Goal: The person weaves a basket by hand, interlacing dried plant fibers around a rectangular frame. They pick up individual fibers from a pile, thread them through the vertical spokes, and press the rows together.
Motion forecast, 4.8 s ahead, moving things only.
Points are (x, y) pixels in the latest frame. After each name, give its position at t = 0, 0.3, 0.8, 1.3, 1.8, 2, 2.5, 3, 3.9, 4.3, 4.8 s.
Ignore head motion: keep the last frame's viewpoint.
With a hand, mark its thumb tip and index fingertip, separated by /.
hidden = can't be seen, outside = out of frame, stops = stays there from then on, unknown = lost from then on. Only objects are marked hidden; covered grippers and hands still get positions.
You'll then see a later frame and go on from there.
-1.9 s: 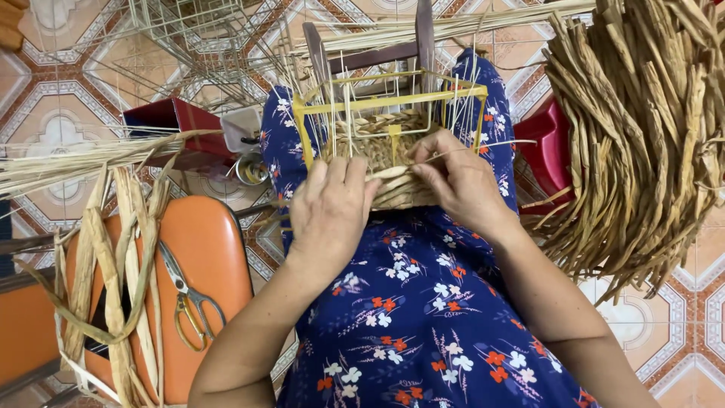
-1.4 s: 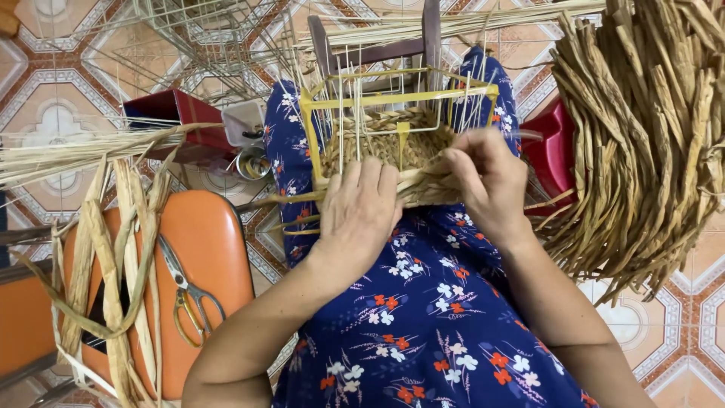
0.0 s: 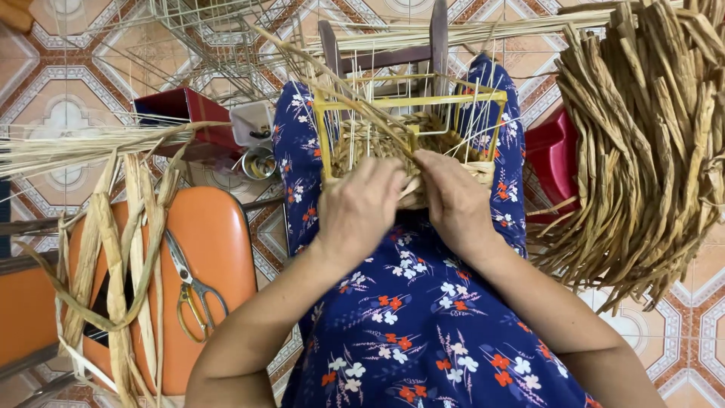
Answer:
long dried fiber strand: hidden hidden hidden hidden hidden hidden hidden (660, 86) (358, 197) (113, 182) (218, 213)
left hand: (410, 181)/(398, 174) (392, 165)/(394, 157) (393, 167)/(390, 157) (406, 180)/(387, 147) (354, 177)/(348, 164) (357, 200)/(360, 176) (173, 196)/(143, 179) (175, 201)/(142, 189) (237, 134)/(254, 128) (47, 212)/(85, 208) (377, 185)/(384, 167)
right hand: (425, 173)/(420, 151) (425, 195)/(417, 163) (420, 193)/(413, 170) (464, 174)/(453, 164) (472, 174)/(457, 168) (488, 174)/(475, 162) (628, 118)/(644, 111) (672, 108)/(671, 110) (434, 218)/(424, 200) (474, 212)/(463, 203) (408, 170)/(410, 158)

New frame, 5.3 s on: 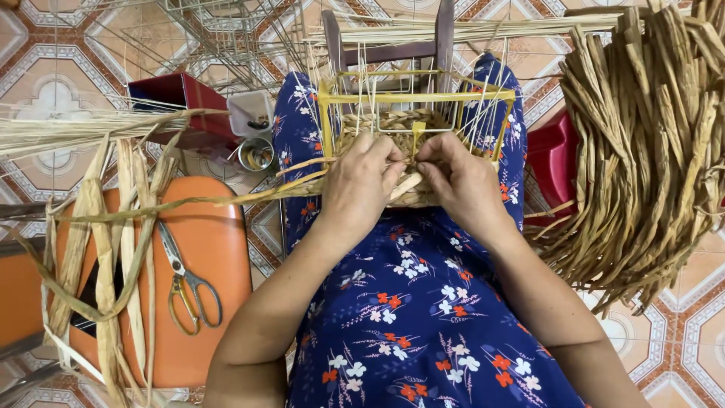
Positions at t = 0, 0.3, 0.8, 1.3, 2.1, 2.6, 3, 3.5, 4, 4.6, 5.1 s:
long dried fiber strand: (236, 201) (237, 200) (235, 201) (238, 192) (239, 190) (245, 184) (243, 187) (238, 205) (240, 203) (279, 101) (263, 122)
left hand: (402, 166)/(393, 157) (401, 160)/(396, 158) (403, 162)/(399, 165) (364, 196)/(379, 165) (381, 159)/(389, 165) (393, 173)/(391, 153) (352, 183)/(286, 134) (349, 181)/(330, 174) (367, 187)/(378, 157) (377, 174)/(359, 165) (367, 151)/(372, 152)
right hand: (422, 165)/(425, 155) (425, 165)/(432, 152) (428, 166)/(432, 154) (446, 152)/(441, 131) (406, 161)/(407, 149) (405, 153)/(403, 146) (396, 158)/(392, 149) (404, 161)/(408, 155) (406, 167)/(404, 147) (385, 162)/(391, 154) (399, 153)/(398, 142)

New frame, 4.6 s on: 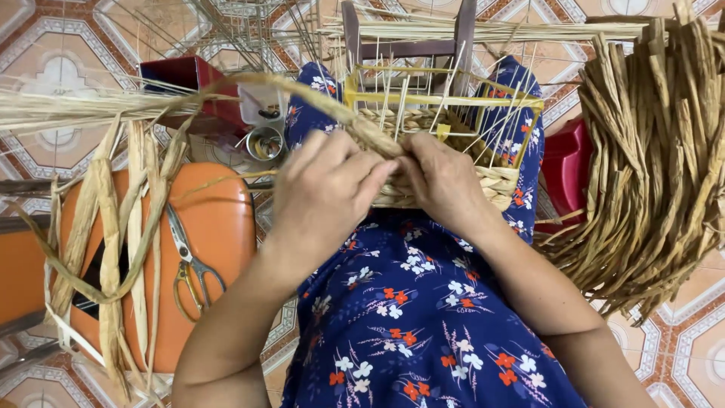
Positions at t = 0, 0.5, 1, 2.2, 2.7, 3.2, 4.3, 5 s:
long dried fiber strand: (300, 91) (281, 112) (264, 151) (248, 195) (212, 217) (227, 221) (264, 188) (266, 90)
left hand: (396, 170)/(378, 160) (384, 147)/(388, 149) (390, 194)/(399, 165) (363, 188)/(358, 176) (378, 195)/(355, 171) (374, 135)/(379, 131) (339, 201)/(356, 165) (356, 184)/(339, 155)
right hand: (401, 159)/(407, 152) (415, 151)/(414, 140) (404, 151)/(400, 145) (392, 178)/(387, 148) (384, 160)/(387, 156) (393, 161)/(388, 147) (399, 139)/(401, 136) (369, 156)/(377, 148)

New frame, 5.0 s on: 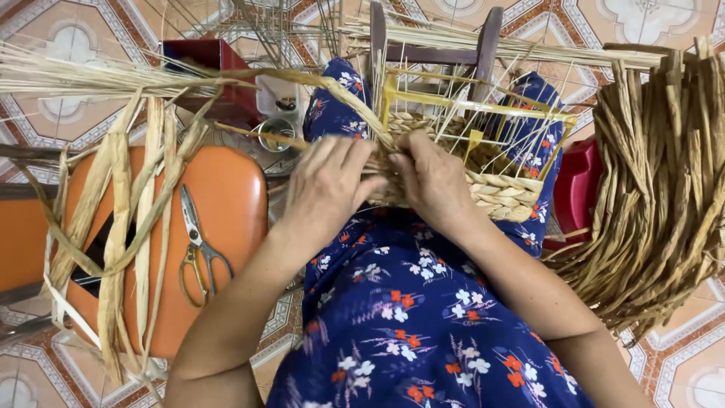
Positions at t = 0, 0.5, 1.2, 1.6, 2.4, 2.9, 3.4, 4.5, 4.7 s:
woven basket with yellow rectangular frame: (464, 150) (466, 147) (461, 145) (456, 150) (454, 144) (458, 147) (458, 145) (427, 108) (428, 117)
long dried fiber strand: (300, 78) (291, 72) (239, 45) (500, 72) (231, 136) (209, 152) (206, 153) (417, 189) (421, 189)
left hand: (383, 182)/(370, 151) (362, 145)/(372, 135) (342, 134)/(354, 125) (354, 149)/(358, 143) (247, 136)/(285, 171) (375, 183)/(361, 199) (359, 159)/(355, 157) (335, 110)/(323, 99) (340, 117)/(324, 100)
right hand: (395, 155)/(404, 147) (394, 148)/(401, 141) (405, 150)/(398, 130) (546, 159)/(540, 148) (522, 156)/(517, 145) (383, 156)/(378, 122) (381, 161)/(376, 127) (537, 128)/(542, 99) (524, 139)/(534, 110)

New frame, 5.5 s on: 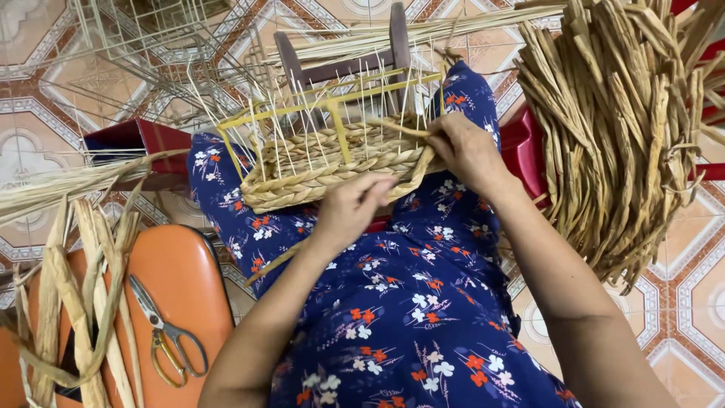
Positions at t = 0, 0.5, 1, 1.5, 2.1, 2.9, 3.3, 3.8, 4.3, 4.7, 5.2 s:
long dried fiber strand: (397, 193) (397, 208) (414, 201) (327, 239) (293, 128) (267, 165) (299, 192) (291, 200) (289, 201) (304, 201) (381, 179)
left hand: (385, 185)/(392, 180) (430, 134)/(436, 134) (427, 152)/(420, 126) (440, 200)/(423, 139) (420, 143)/(405, 129) (419, 148)/(393, 102) (393, 153)/(390, 135) (385, 139)/(384, 140) (404, 133)/(408, 120) (400, 151)/(387, 119) (361, 161)/(358, 156)
right hand: (430, 142)/(433, 131) (444, 131)/(444, 127) (435, 139)/(427, 130) (436, 127)/(438, 120) (419, 137)/(423, 129) (420, 136)/(413, 133) (424, 134)/(429, 130) (409, 148)/(404, 134) (414, 137)/(414, 131) (404, 148)/(399, 134) (411, 133)/(415, 125)

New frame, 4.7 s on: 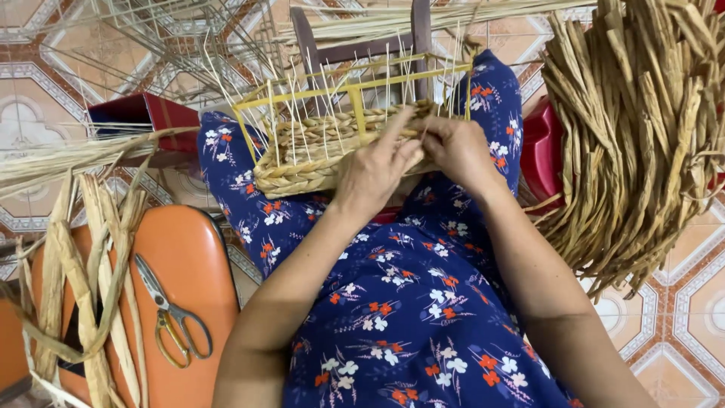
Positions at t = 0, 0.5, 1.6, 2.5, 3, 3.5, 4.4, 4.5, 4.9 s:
long dried fiber strand: (317, 190) (396, 173) (396, 173) (396, 173) (310, 179) (310, 183) (265, 99) (281, 68) (412, 57)
long dried fiber strand: hidden hidden (499, 135) (323, 181) (231, 204) (232, 206) (221, 207) (223, 206) (235, 221)
left hand: (418, 145)/(407, 111) (377, 153)/(374, 147) (400, 169)/(407, 137) (252, 122)/(267, 99) (418, 137)/(419, 130) (417, 145)/(413, 136) (384, 123)/(369, 117) (392, 134)/(386, 135) (408, 131)/(410, 137)
right hand: (421, 142)/(417, 128) (431, 127)/(435, 119) (517, 162)/(510, 158) (442, 126)/(445, 103) (442, 144)/(445, 144) (433, 139)/(436, 137) (401, 128)/(406, 119) (407, 126)/(411, 118) (418, 120)/(414, 121)

